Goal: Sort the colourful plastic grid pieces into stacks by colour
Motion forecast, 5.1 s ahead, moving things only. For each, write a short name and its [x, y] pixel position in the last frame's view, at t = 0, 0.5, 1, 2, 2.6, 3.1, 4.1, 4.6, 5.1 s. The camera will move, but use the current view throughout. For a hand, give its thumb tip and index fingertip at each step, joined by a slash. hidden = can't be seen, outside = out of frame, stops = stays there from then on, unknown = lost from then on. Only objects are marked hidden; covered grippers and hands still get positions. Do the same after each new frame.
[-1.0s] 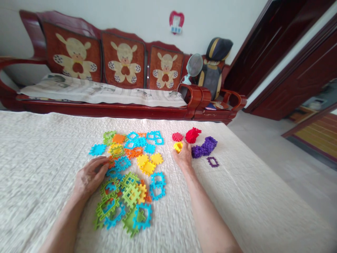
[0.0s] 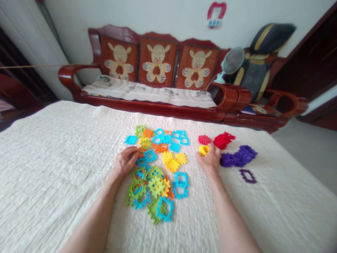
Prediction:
solid yellow grid tile: [181, 158] [181, 158] [181, 158] [183, 156] [184, 155] [207, 147] stops
solid yellow grid tile: [145, 142] [145, 142] [145, 142] [145, 142] [145, 142] [145, 142] [145, 142] [145, 142] [153, 144]
left hand: [138, 153]/[139, 152] [137, 153]/[139, 151] [138, 153]/[139, 151] [127, 149]/[129, 146] [123, 148]/[124, 145] [124, 149]/[125, 145] [124, 148]/[125, 146] [120, 149]/[122, 145] [119, 148]/[122, 144]
right hand: [198, 152]/[206, 144] [188, 156]/[184, 151] [184, 164]/[178, 153] [181, 159]/[181, 149] [183, 159]/[182, 150] [205, 150]/[206, 142] [203, 151]/[204, 142] [169, 151]/[164, 145] [139, 144]/[141, 138]

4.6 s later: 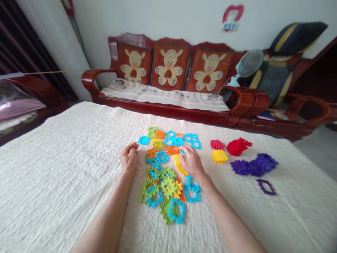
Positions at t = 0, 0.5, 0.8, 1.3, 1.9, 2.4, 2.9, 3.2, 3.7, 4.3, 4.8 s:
solid yellow grid tile: [157, 143] [165, 146] [171, 148] [182, 152] [199, 163] [199, 163] [197, 162] [197, 161] [205, 156] [221, 154] [220, 154]
right hand: [180, 153]/[176, 148] [151, 144]/[153, 139] [150, 145]/[152, 139] [181, 155]/[182, 147] [203, 171]/[200, 158] [199, 168]/[198, 157] [198, 168]/[195, 159] [194, 166]/[197, 158] [202, 162]/[204, 155] [221, 156]/[224, 150] [218, 156]/[222, 148]

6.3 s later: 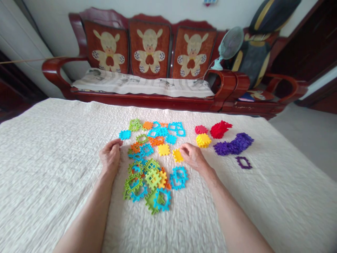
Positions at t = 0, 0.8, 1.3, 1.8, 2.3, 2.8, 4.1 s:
solid yellow grid tile: [178, 156] [179, 154] [181, 153] [180, 151] [203, 135] [204, 138] [204, 139]
right hand: [181, 151]/[179, 152] [184, 159]/[177, 147] [184, 159]/[176, 148] [178, 156]/[179, 144] [200, 140]/[204, 131] [204, 141]/[207, 133] [168, 155]/[162, 150]

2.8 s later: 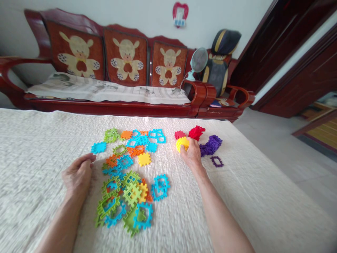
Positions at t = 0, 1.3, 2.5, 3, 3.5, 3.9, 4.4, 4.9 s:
solid yellow grid tile: [144, 160] [144, 161] [156, 161] [158, 153] [183, 140] [182, 142] stops
right hand: [183, 145]/[185, 138] [149, 164]/[142, 159] [154, 167]/[155, 156] [158, 158]/[159, 151] [184, 143]/[187, 136] [183, 146]/[185, 138] [162, 156]/[157, 153] [161, 157]/[156, 157]

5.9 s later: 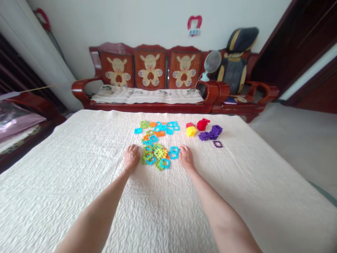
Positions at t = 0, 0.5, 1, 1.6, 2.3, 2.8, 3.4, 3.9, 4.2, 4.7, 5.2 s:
left hand: [137, 151]/[140, 149] [139, 153]/[144, 149] [139, 152]/[144, 149] [139, 152]/[144, 149] [138, 152]/[144, 149] [137, 150]/[142, 147] [139, 142]/[142, 141] [138, 140]/[140, 139] [138, 140]/[140, 139] [137, 140]/[140, 139] [135, 142]/[138, 138]
right hand: [181, 152]/[177, 148] [180, 151]/[177, 148] [179, 151]/[177, 148] [179, 151]/[178, 149] [178, 151]/[178, 149] [180, 151]/[178, 149] [182, 151]/[178, 148] [182, 152]/[178, 148] [182, 152]/[178, 149] [181, 147]/[179, 149] [170, 140]/[167, 139]

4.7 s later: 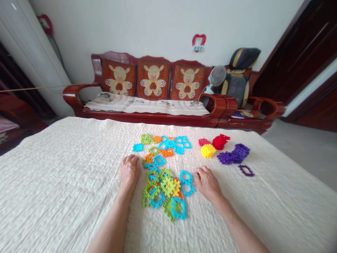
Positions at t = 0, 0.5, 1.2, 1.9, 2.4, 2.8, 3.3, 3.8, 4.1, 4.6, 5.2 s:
solid yellow grid tile: [176, 187] [176, 187] [177, 188] [192, 168] [194, 164] [195, 168] [195, 167] [194, 164] [209, 150] stops
right hand: [197, 173]/[194, 177] [182, 164]/[176, 162] [177, 189]/[177, 185] [200, 170]/[197, 163] [198, 168]/[194, 162] [200, 167]/[201, 158] [192, 170]/[195, 163] [192, 170]/[195, 161] [208, 158]/[212, 149] [212, 151]/[214, 146] [226, 148]/[224, 145]

